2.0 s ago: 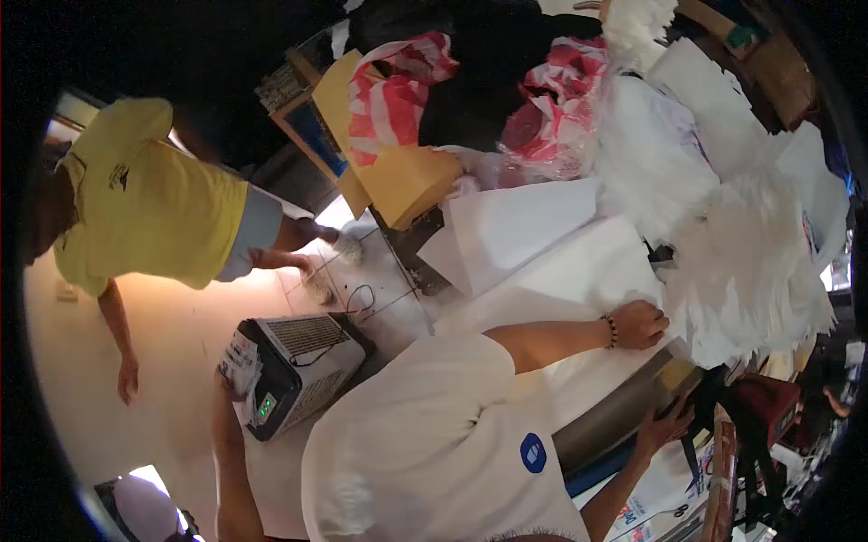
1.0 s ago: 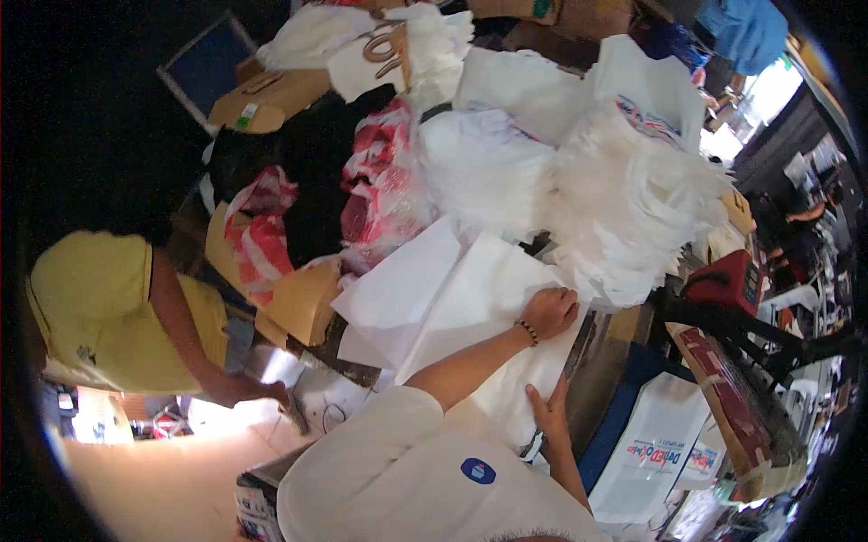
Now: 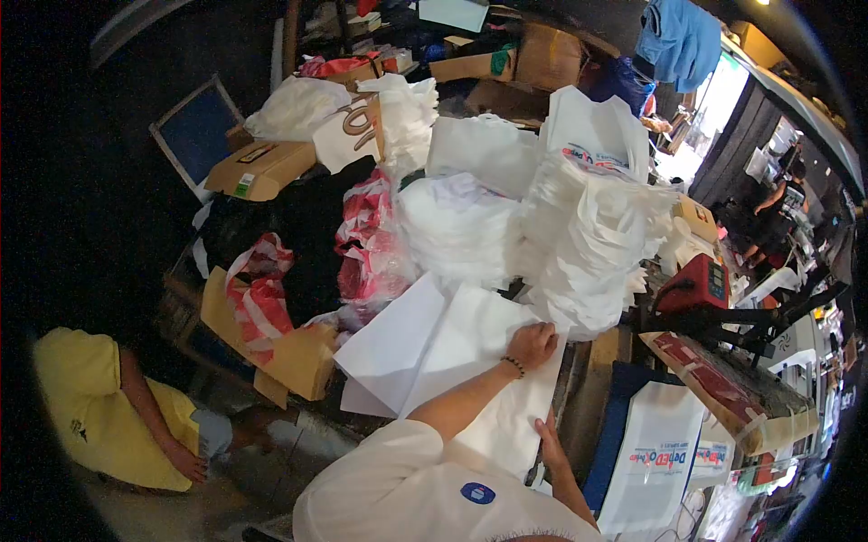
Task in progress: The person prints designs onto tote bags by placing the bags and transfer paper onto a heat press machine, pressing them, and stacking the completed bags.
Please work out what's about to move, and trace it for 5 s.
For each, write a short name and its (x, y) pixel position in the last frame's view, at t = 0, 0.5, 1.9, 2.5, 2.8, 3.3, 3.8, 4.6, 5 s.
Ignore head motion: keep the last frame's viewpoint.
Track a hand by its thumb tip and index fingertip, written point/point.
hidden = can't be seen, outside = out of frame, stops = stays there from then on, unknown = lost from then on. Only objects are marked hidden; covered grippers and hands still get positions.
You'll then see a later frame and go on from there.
left hand: (555, 334)/(550, 330) (542, 176)/(533, 177) (527, 333)/(534, 300) unknown
right hand: (536, 418)/(542, 399) (543, 415)/(548, 400) (551, 414)/(550, 396) (532, 419)/(546, 397) (532, 418)/(546, 397) (533, 420)/(548, 397) (532, 421)/(547, 397) (537, 417)/(553, 396) (531, 441)/(548, 422)

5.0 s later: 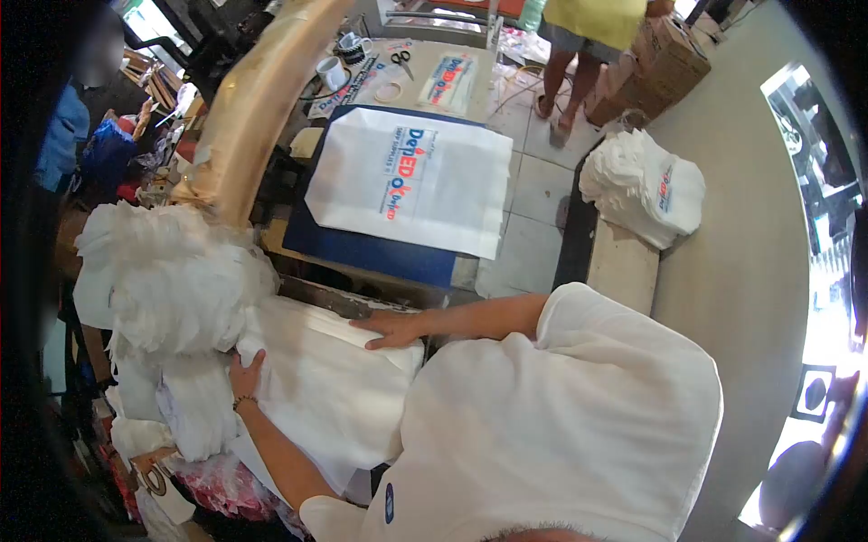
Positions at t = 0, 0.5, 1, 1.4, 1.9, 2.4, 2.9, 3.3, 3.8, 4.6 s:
clear transfer film: (406, 173) (406, 173) (406, 173) (406, 173) (406, 173) (406, 173) (406, 173) (398, 175) (407, 159) (420, 155)
left hand: (263, 349)/(236, 347) (271, 334)/(243, 325) (414, 182)/(382, 170) (405, 195)/(375, 183) (392, 199)/(361, 187) (396, 203)/(367, 189) (376, 208)/(354, 208) (373, 216)/(361, 216) (401, 194)/(403, 193) (426, 181)/(425, 178)
right hand: (367, 345)/(352, 318) (432, 347)/(421, 335) (545, 300)/(527, 293) (597, 210)/(588, 216) (656, 199)/(651, 212) (653, 202)/(662, 221) (598, 141)/(597, 137) (484, 147)/(473, 136) stops

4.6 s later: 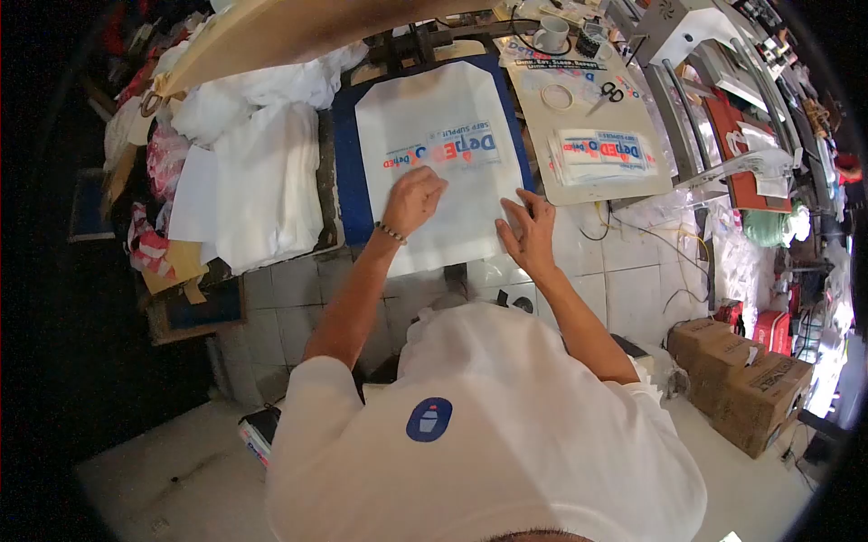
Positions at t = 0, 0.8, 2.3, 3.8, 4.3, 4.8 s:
white tote bag with printed logo: (439, 163) (439, 163) (439, 163) (489, 169) (487, 170) (502, 163)
clear transfer film: (454, 157) (460, 149) (576, 239) hidden hidden hidden
left hand: (431, 177)/(433, 175) (452, 178)/(454, 181) (560, 280)/(562, 278) (519, 297)/(524, 283) (513, 293)/(515, 278) (516, 289)/(522, 277)
right hand: (503, 220)/(507, 198) (504, 221)/(507, 198) (597, 193)/(596, 186) (555, 200)/(562, 204) (542, 164)/(541, 151) (549, 175)/(565, 131)

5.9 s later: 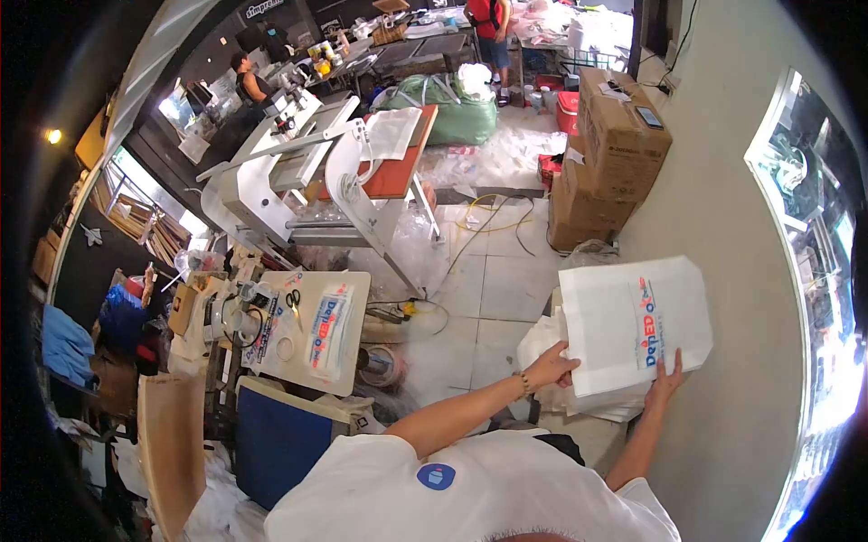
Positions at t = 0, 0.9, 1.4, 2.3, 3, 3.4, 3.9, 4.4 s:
white tote bag with printed logo: (633, 325) (592, 369) hidden hidden (485, 517) (485, 517) hidden hidden
left hand: (576, 359)/(573, 346) (395, 489)/(393, 491) outside outside (398, 535)/(400, 535) (307, 500)/(290, 498) unknown
right hand: (657, 356)/(676, 343) (581, 334)/(604, 313) (363, 462)/(344, 450) (344, 476)/(310, 479) (336, 474)/(311, 482) (336, 478)/(311, 484) (319, 472)/(301, 458) (325, 414)/(326, 404)

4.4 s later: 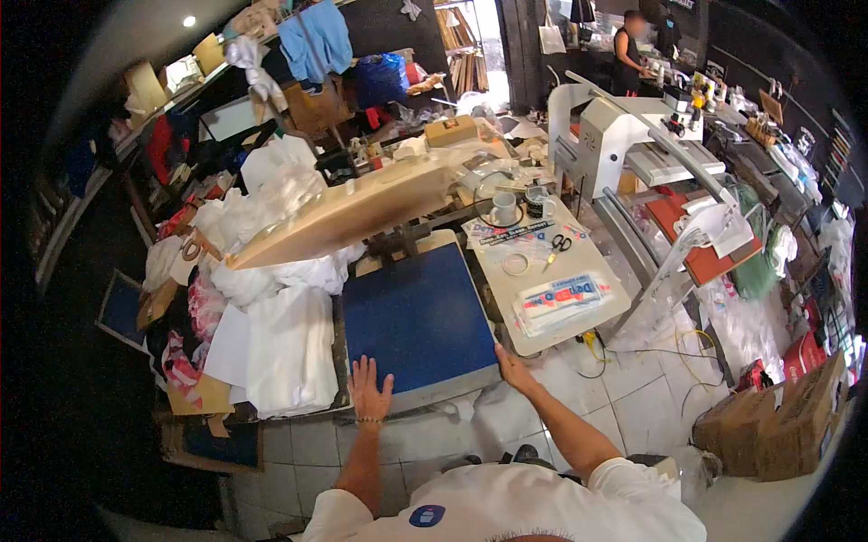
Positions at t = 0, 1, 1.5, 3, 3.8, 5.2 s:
stack of blank white tote bags: (290, 348) (290, 348) (290, 348) (290, 348) (291, 354) (272, 346)
left hand: (392, 375)/(374, 358) (373, 371)/(358, 364) (366, 370)/(357, 369) (283, 385)/(273, 365) (244, 368)/(234, 348) (223, 276)/(223, 257)
right hand: (495, 347)/(498, 337) (559, 323)/(553, 297) (560, 312)/(553, 301) (533, 306)/(541, 300) (388, 407)/(391, 405) (272, 334)/(291, 315)

